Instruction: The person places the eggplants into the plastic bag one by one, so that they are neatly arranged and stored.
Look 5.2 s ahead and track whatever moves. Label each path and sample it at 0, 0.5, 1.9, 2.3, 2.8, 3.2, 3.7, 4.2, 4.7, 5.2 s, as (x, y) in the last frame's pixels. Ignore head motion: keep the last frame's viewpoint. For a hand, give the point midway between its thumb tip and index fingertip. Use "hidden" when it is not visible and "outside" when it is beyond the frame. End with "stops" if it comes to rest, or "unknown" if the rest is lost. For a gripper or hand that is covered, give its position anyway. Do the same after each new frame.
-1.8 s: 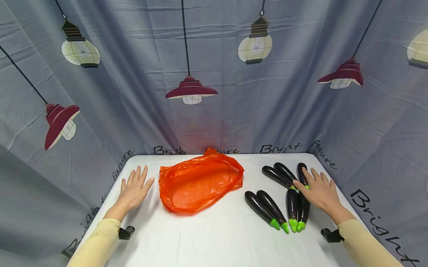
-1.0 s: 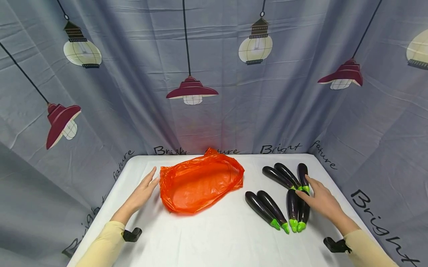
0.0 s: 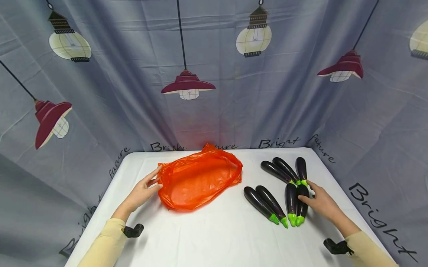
dark purple eggplant with green stem: (302, 204) (302, 204) (303, 204) (304, 202) (306, 193) (286, 181) (252, 180) (226, 177) (207, 181) (194, 178)
right hand: (309, 189) (311, 193) (312, 196) (314, 195) (316, 188) (295, 177) (259, 176) (232, 174) (212, 178) (200, 174)

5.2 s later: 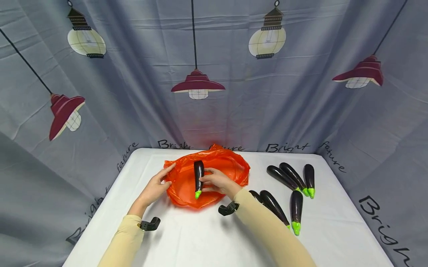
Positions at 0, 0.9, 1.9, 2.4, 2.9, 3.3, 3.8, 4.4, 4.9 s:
dark purple eggplant with green stem: (199, 178) (186, 182) (181, 187) (180, 188) (177, 190) stops
left hand: (177, 174) (177, 174) (176, 177) (176, 178) (176, 178) (175, 180) (174, 180) stops
right hand: (205, 174) (192, 178) (186, 182) (185, 182) (186, 184) (193, 182) (206, 182) (232, 177) (260, 172)

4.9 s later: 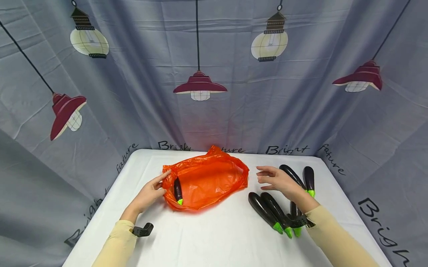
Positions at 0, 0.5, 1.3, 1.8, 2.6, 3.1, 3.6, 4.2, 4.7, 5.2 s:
right hand: (261, 174) (290, 171) (319, 172) (322, 173) (321, 176) (322, 177) (319, 177) (319, 178) (318, 178) (325, 174)

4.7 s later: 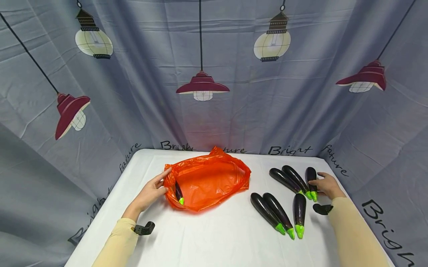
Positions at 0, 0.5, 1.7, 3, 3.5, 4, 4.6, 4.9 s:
dark purple eggplant with green stem: (312, 182) (318, 179) (292, 161) (254, 165) (238, 171) (221, 181) (208, 181) (202, 182)
right hand: (321, 179) (328, 175) (301, 157) (262, 161) (244, 166) (226, 176) (212, 177) (206, 176)

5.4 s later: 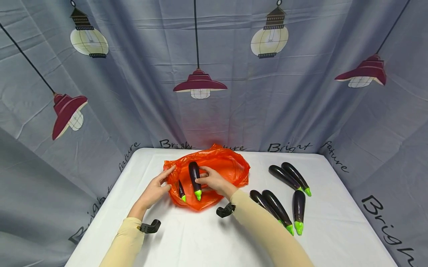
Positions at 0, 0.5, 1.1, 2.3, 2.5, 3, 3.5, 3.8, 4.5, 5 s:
dark purple eggplant with green stem: (195, 179) (190, 181) (187, 182) stops
right hand: (200, 174) (195, 175) (190, 176) (188, 179) (189, 179) (193, 177) (195, 179) (199, 179) (221, 173) (245, 170)

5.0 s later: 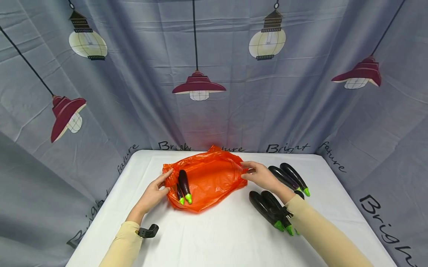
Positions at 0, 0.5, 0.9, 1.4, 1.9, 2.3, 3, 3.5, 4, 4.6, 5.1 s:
dark purple eggplant with green stem: (295, 177) (295, 177) (295, 177) (295, 177) (295, 177) (295, 177) (295, 177) (295, 177) (292, 175) (294, 165) (281, 156)
right hand: (244, 171) (273, 168) (290, 168) (302, 171) (304, 174) (304, 175) (303, 176) (303, 176) (302, 176) (303, 164) (289, 154)

